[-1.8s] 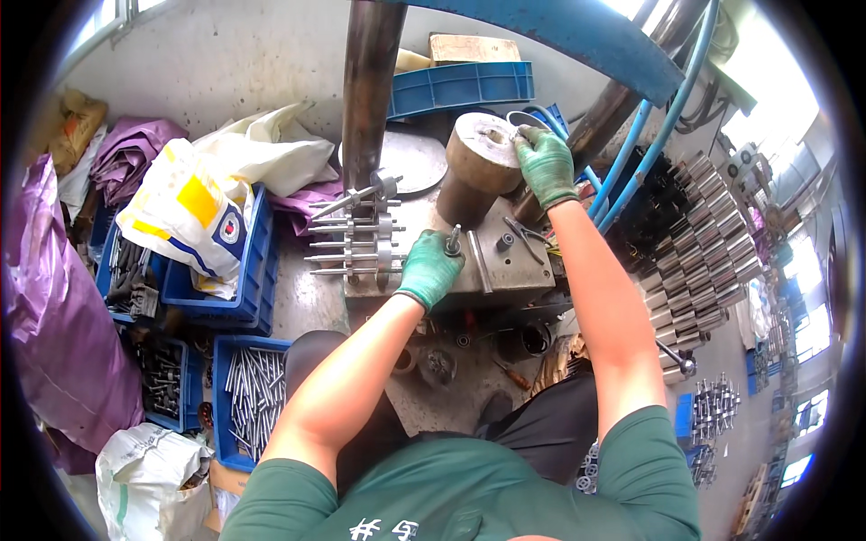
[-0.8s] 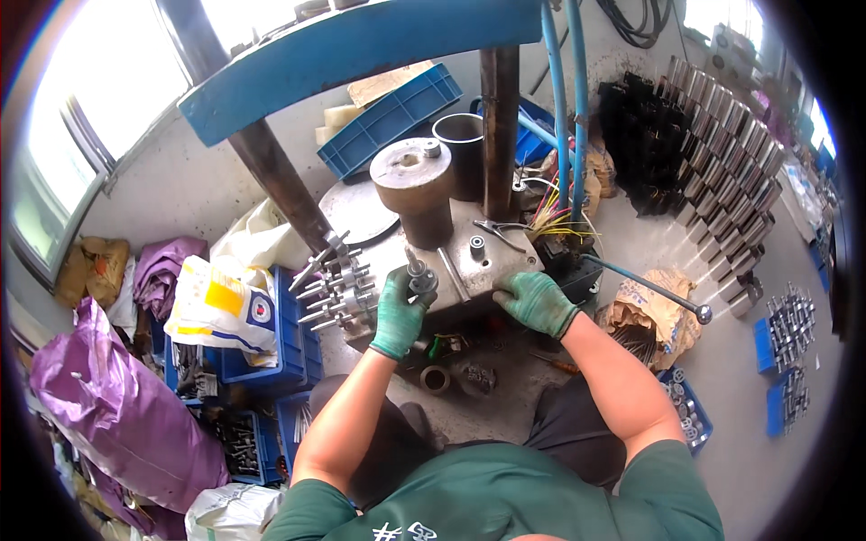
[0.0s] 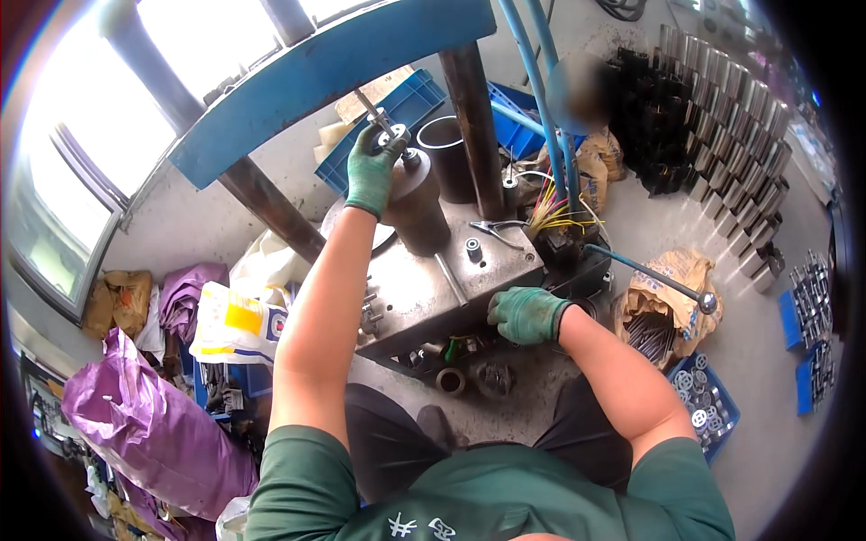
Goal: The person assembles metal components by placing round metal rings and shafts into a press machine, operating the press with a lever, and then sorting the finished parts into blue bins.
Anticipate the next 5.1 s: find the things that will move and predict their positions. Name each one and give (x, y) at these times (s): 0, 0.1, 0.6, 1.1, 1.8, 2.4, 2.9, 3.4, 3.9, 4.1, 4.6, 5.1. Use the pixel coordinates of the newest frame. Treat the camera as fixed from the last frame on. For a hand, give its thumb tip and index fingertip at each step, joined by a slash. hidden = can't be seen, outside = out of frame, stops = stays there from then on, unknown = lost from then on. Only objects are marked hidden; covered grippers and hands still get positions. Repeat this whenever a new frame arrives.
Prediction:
press lever with ball knob: (649, 272) (649, 272) (649, 272) (622, 264) (621, 290) (622, 278) (627, 283) (633, 230) (633, 265) (633, 288) (637, 284) (632, 277)
left hand: (404, 140)/(391, 122) (404, 140)/(390, 122) (410, 139)/(393, 119) (417, 137)/(403, 117) (420, 138)/(402, 123) (417, 138)/(400, 118) (419, 137)/(402, 120) (413, 135)/(405, 126) stops
right hand: (501, 326)/(496, 323) (504, 330)/(501, 325) (530, 331)/(528, 321) (666, 296)/(657, 280) (653, 353)/(654, 345) (664, 316)/(660, 307) (659, 349)/(655, 336) (673, 157)/(671, 139) (680, 275)/(662, 255) (663, 361)/(660, 352) (670, 352)/(665, 342) (670, 334)/(663, 326)

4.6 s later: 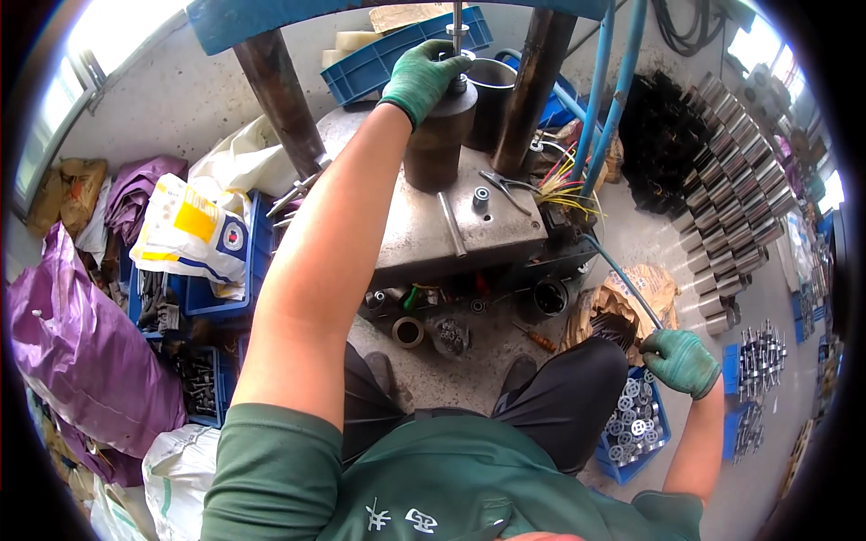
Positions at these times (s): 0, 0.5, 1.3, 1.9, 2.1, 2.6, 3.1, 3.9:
press lever with ball knob: (631, 287) (628, 279) (657, 221) (657, 225) (655, 251) (661, 274) stops
steel shaft with gear: (457, 54) (457, 56) (455, 55) (491, 116) (495, 265) (512, 310) (468, 271) (470, 299)
left hand: (475, 60)/(462, 51) (473, 60)/(460, 52) (472, 59)/(462, 49) (499, 146)/(489, 103) (497, 297)/(503, 245) (494, 331)/(517, 296) (447, 280)/(451, 258) (460, 308)/(468, 291)
right hand: (651, 360)/(646, 349) (657, 343)/(651, 334) (713, 151)/(718, 141) (712, 162)/(716, 156) (703, 222)/(706, 213) (512, 293)/(516, 273) (535, 262)/(542, 240) (505, 302)/(505, 275)

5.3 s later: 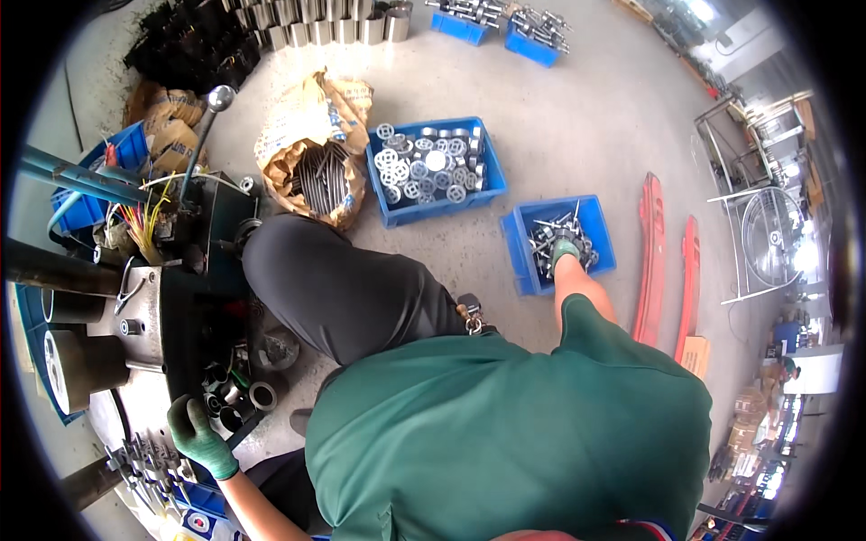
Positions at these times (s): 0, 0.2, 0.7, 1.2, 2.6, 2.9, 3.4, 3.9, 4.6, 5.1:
steel shaft with gear: (121, 471) (121, 471) (121, 471) (121, 471) (148, 398) (133, 388) (147, 391) (154, 397) (35, 360) (35, 351)
small metal ring: hidden hidden hidden hidden (68, 317) (44, 337) (49, 346) (44, 357) (44, 357) hidden
left hand: (189, 401)/(186, 397) (186, 414)/(185, 404) (166, 431)/(156, 427) (156, 498)/(149, 487) (144, 384)/(137, 387) (146, 391)/(132, 386) (152, 388)/(147, 391) (166, 391)/(150, 395) unknown
right hand: (558, 233)/(553, 245) (551, 245)/(553, 253) (491, 165)/(490, 160) (165, 301)/(155, 300) (74, 318)/(66, 314) (49, 327)/(44, 320) (53, 342)/(45, 326) (154, 330)/(156, 320) (173, 347)/(170, 345) (191, 359)/(183, 356)

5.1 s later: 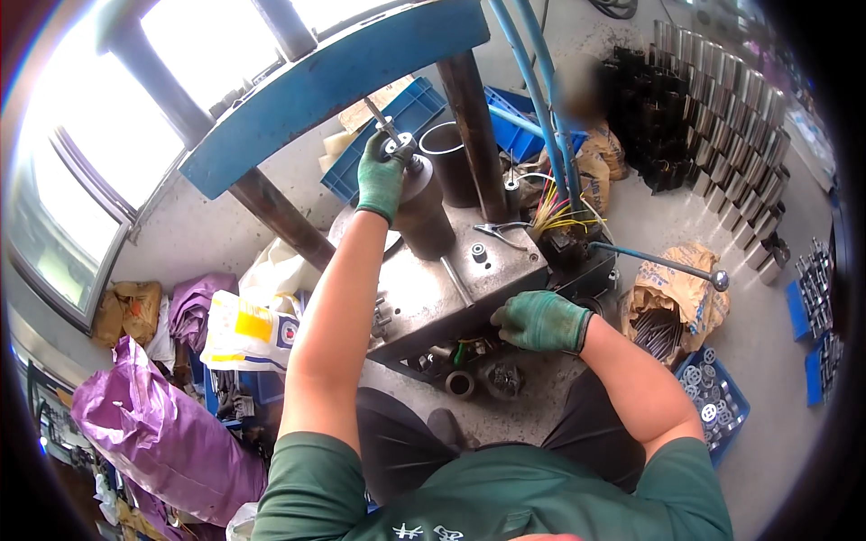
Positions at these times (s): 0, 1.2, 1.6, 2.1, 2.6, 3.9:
press lever with ball knob: (658, 261) (626, 283) (628, 275) (630, 279) (631, 276) (631, 270)
left hand: (411, 149)/(393, 128) (419, 143)/(401, 125) (422, 141)/(404, 125) (420, 140)/(402, 124) (416, 141)/(411, 131) (418, 140)/(410, 133)
right hand: (506, 335)/(499, 322) (664, 355)/(664, 346) (669, 329)/(664, 317) (671, 335)/(662, 324) (674, 333)/(664, 322) (674, 323)/(666, 312)

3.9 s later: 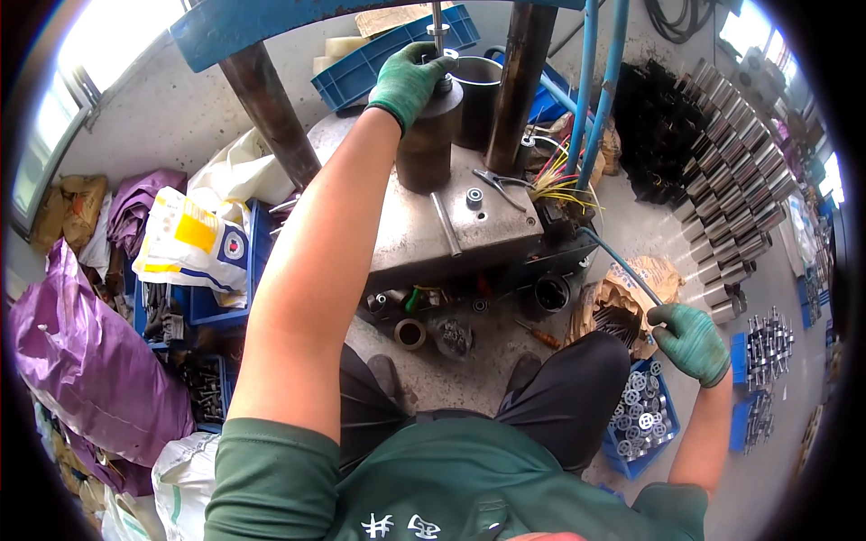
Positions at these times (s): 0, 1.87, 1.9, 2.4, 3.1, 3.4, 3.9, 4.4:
press lever with ball knob: (628, 268) (649, 258) (647, 249) (650, 202) (659, 274) stops
steel shaft with gear: (440, 55) (443, 56) (440, 57) (439, 57) (488, 288) (520, 338) (676, 387) (590, 528)
left hand: (456, 60)/(445, 51) (462, 60)/(448, 53) (459, 60)/(446, 53) (457, 72)/(440, 51) (491, 318)/(491, 273) (492, 357)/(520, 315) (455, 318)/(468, 297) (449, 333)/(470, 320)
right hand: (661, 333)/(654, 319) (696, 255)/(694, 238) (702, 230)/(702, 213) (692, 111)/(701, 114) (645, 291)/(656, 266) (501, 335)/(506, 307) (667, 372)/(674, 354) (594, 510)/(590, 513)

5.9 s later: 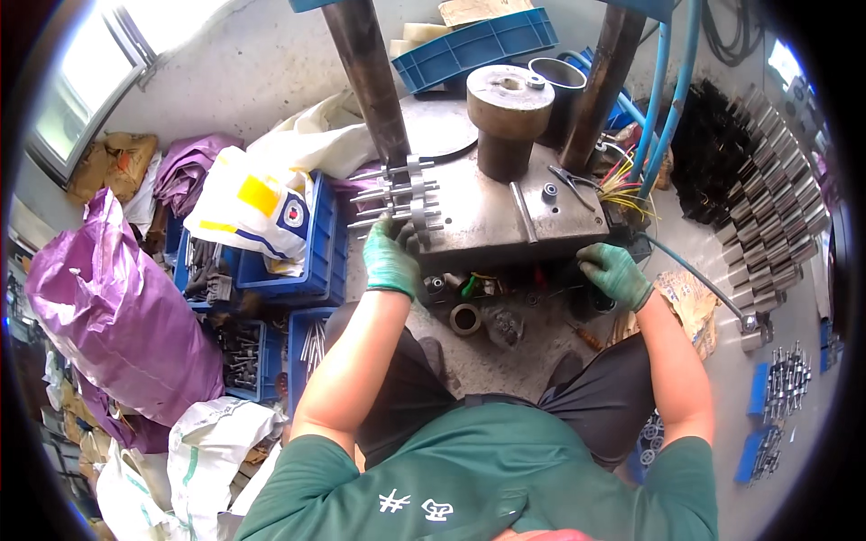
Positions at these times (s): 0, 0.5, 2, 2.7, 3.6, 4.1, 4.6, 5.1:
steel shaft with gear: (406, 219) (428, 223) (499, 204) (497, 204) (499, 197) (526, 49) stops
small metal ring: hidden hidden (574, 111) (539, 80) (532, 79) (532, 79) hidden hidden
left hand: (383, 213)/(389, 215) (452, 216)/(447, 204) (501, 214)/(498, 198) (504, 222)/(493, 211) (508, 219)/(493, 185) (533, 60)/(520, 34) (540, 63)/(525, 37) (543, 58)/(528, 34)
right hand: (584, 267)/(580, 254) (590, 252)/(587, 239) (575, 120)/(580, 114) (537, 83)/(542, 73) (567, 265)/(568, 257) (566, 262)/(556, 255) (572, 285)/(562, 274) (710, 296)/(710, 277)

